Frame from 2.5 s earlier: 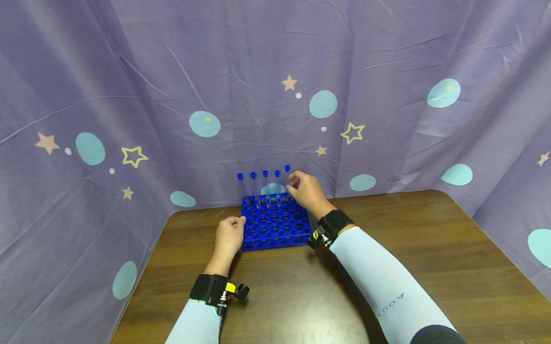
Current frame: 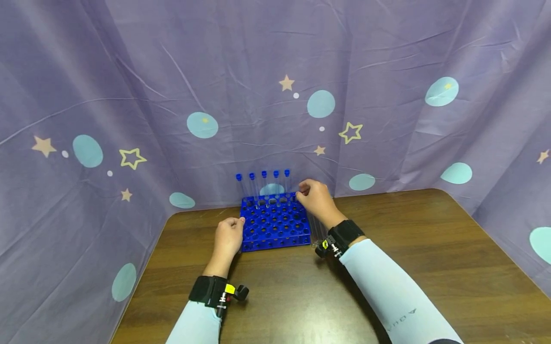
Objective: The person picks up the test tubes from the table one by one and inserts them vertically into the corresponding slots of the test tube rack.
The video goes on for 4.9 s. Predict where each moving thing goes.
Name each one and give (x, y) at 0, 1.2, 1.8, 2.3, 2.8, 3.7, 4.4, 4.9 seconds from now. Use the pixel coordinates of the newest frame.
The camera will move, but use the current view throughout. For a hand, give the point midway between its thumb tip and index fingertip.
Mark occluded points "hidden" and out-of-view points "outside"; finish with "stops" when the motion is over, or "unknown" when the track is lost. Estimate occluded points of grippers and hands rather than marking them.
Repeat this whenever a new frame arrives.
right hand: (292, 191) (322, 202) (323, 207) (323, 209) (323, 210) (322, 212) (324, 216) (324, 216)

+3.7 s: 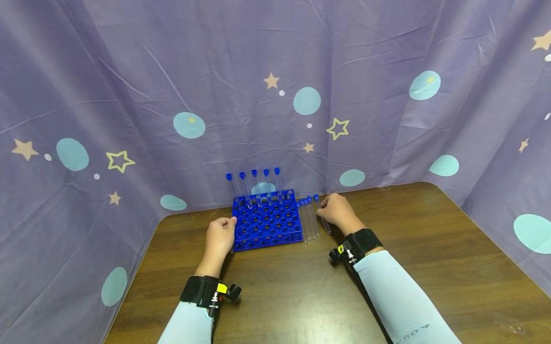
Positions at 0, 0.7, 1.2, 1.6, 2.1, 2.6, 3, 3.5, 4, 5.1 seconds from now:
clear test tube with blue cap: (323, 215) (324, 214) (324, 214) (324, 212) (322, 206) (320, 198) (317, 190) (316, 186) (314, 185) (299, 167)
right hand: (314, 209) (316, 213) (316, 213) (315, 209) (314, 201) (312, 191) (310, 185) (310, 181) (308, 179) (290, 162)

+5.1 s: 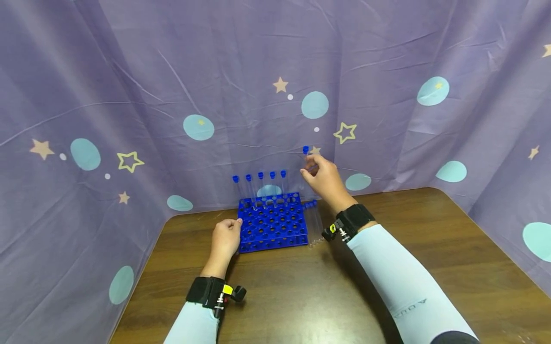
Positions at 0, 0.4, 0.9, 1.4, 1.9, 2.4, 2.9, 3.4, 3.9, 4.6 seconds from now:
clear test tube with blue cap: (306, 170) (296, 175) (295, 182) (294, 185) stops
right hand: (297, 165) (289, 171) (288, 178) (288, 183) (288, 185) (290, 188) (291, 190) (297, 203) (294, 213) (293, 215)

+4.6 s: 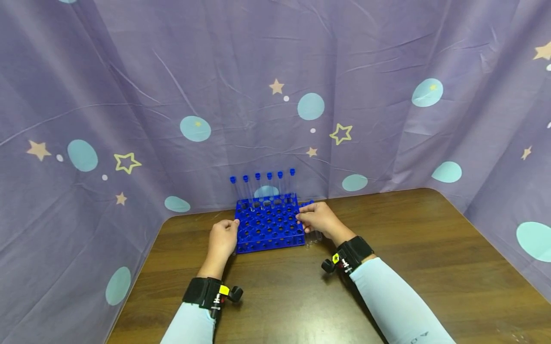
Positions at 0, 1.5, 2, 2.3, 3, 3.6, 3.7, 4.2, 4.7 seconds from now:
clear test tube with blue cap: hidden hidden hidden hidden (228, 237) (227, 233) (226, 232) (219, 223) (218, 211)
left hand: (232, 224) (226, 226) (226, 228) (226, 227) (225, 229) (221, 226) (220, 225) (213, 216) (210, 204)

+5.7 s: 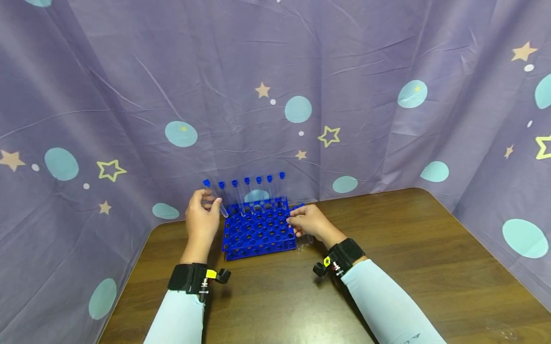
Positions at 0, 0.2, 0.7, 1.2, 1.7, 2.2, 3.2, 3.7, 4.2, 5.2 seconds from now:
clear test tube with blue cap: (216, 199) (219, 199) (225, 205) (228, 210) stops
left hand: (209, 195) (213, 196) (218, 200) (220, 205) (221, 207) (221, 209) (215, 225) (219, 231) stops

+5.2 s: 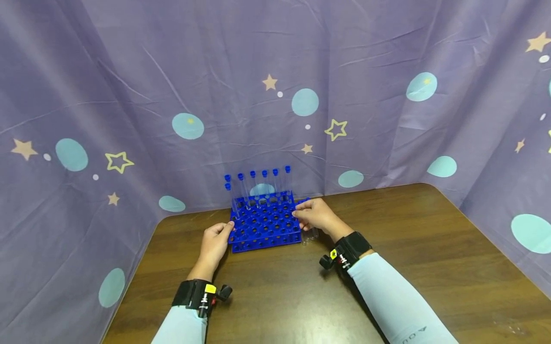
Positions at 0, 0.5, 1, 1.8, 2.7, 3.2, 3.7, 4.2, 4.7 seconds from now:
clear test tube with blue cap: hidden (312, 219) (312, 219) (312, 219) (319, 217) (320, 217) (320, 217) (318, 208) (314, 202)
right hand: (287, 213) (299, 202) (310, 203) (307, 213) (309, 213) (309, 214) (310, 213) (309, 204) (308, 196)

